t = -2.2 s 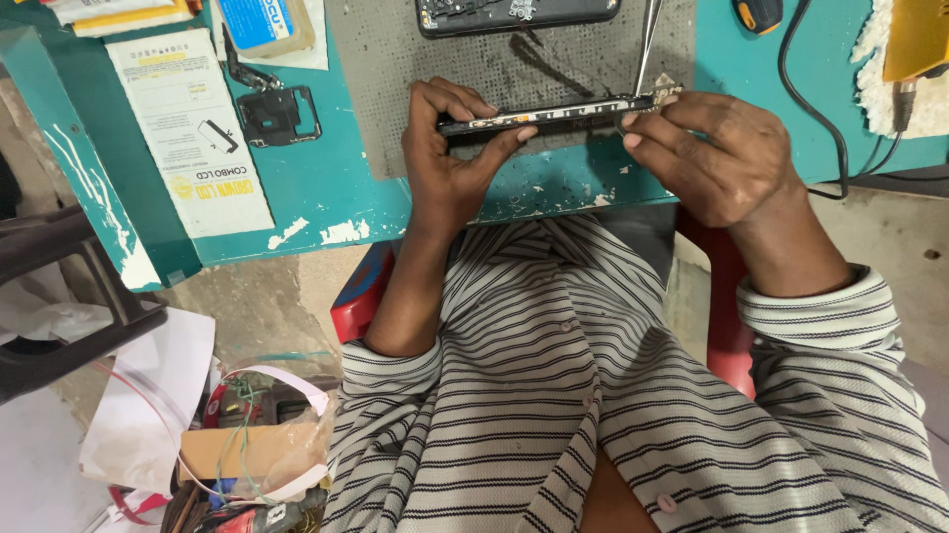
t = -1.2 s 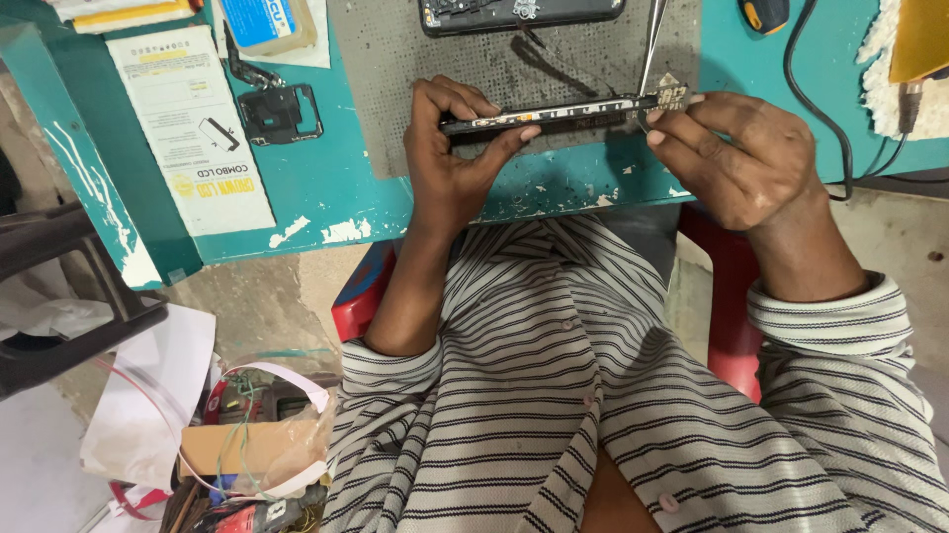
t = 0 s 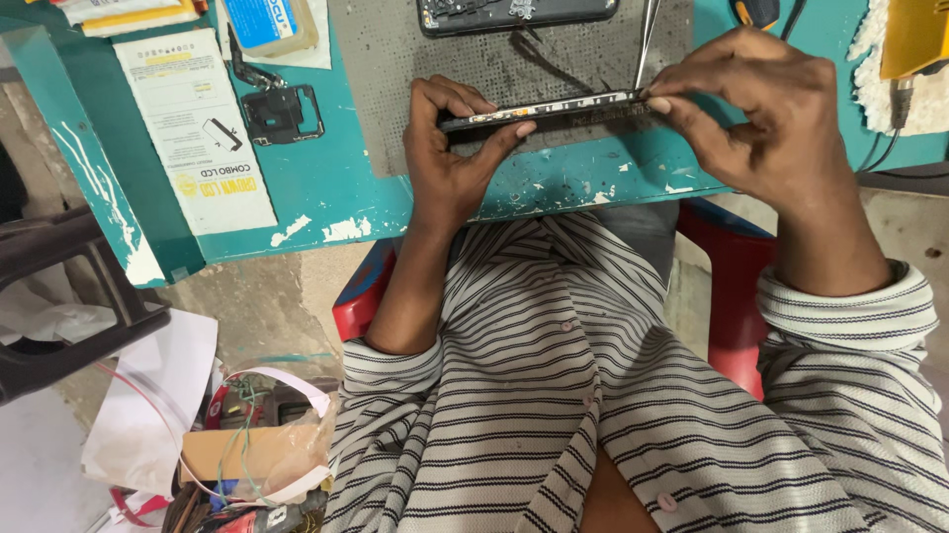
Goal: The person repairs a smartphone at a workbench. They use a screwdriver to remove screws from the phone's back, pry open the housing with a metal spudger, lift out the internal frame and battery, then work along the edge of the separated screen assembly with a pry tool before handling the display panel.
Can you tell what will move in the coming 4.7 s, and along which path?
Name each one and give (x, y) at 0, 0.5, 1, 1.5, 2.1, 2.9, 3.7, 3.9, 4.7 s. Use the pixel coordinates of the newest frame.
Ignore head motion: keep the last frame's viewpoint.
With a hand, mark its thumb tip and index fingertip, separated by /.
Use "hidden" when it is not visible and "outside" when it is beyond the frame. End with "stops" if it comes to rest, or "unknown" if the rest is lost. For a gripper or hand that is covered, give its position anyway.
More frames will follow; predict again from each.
small thin metal pry blade: (642, 101) (564, 148) (493, 138) (497, 135) hidden hidden (608, 142) (593, 139) (577, 129)
left hand: (527, 124)/(471, 108) (530, 125)/(470, 109) (510, 121)/(471, 111) (510, 121)/(471, 112) (519, 122)/(472, 110) (465, 116)/(472, 108) (466, 132)/(468, 115) stops
right hand: (669, 97)/(670, 92) (578, 167)/(577, 160) (511, 161)/(505, 146) (518, 158)/(511, 147) (510, 136)/(505, 126) (506, 127)/(506, 110) (622, 138)/(622, 148) (605, 144)/(602, 156) (591, 142)/(587, 142)

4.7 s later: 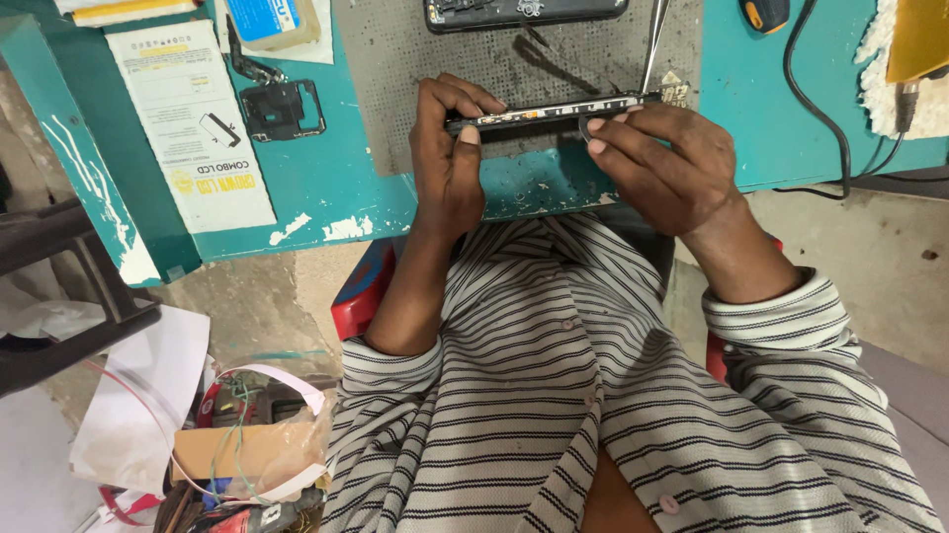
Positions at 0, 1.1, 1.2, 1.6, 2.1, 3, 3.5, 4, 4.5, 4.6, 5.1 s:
black smartphone screen assembly: (552, 116) (551, 116) (551, 115) (553, 115) (553, 115) (551, 115) (552, 116) (552, 115) (550, 103) (548, 97) (538, 100)
small thin metal pry blade: (584, 129) (579, 114) (585, 115) (672, 136) (657, 124) (651, 113) (657, 100) (659, 107) hidden hidden hidden
left hand: (471, 129)/(473, 112) (473, 129)/(471, 112) (473, 129)/(471, 112) (473, 133)/(471, 116) (473, 133)/(469, 114) (470, 132)/(468, 115) (470, 132)/(468, 115) (470, 130)/(468, 113) (466, 114)/(466, 102) (464, 108)/(457, 92) (465, 73)/(461, 65)
right hand: (598, 143)/(594, 143) (598, 118)/(599, 101) (607, 121)/(609, 113) (692, 128)/(691, 134) (674, 122)/(673, 130) (667, 116)/(664, 111) (676, 98)/(682, 95) (674, 100)/(687, 97) (725, 84)/(726, 83) (728, 74)/(726, 69) (605, 84)/(621, 81)

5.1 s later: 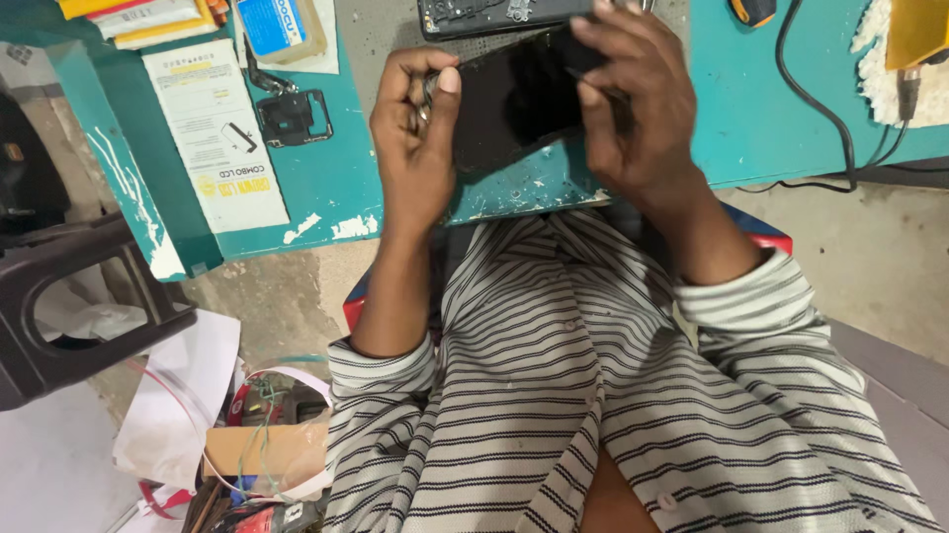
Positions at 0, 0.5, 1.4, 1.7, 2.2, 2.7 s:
black smartphone screen assembly: (522, 98) (512, 101) (513, 113) (515, 106) (510, 112) (510, 119)
left hand: (453, 76)/(449, 68) (429, 111)/(443, 59) (481, 120)/(444, 71) (475, 111)/(443, 60) (435, 105)/(414, 50) (438, 98)/(434, 73)
right hand: (585, 80)/(598, 77) (549, 61)/(565, 53) (543, 62)/(552, 44) (546, 60)/(557, 44) (533, 81)/(543, 59) (623, 132)/(638, 129)

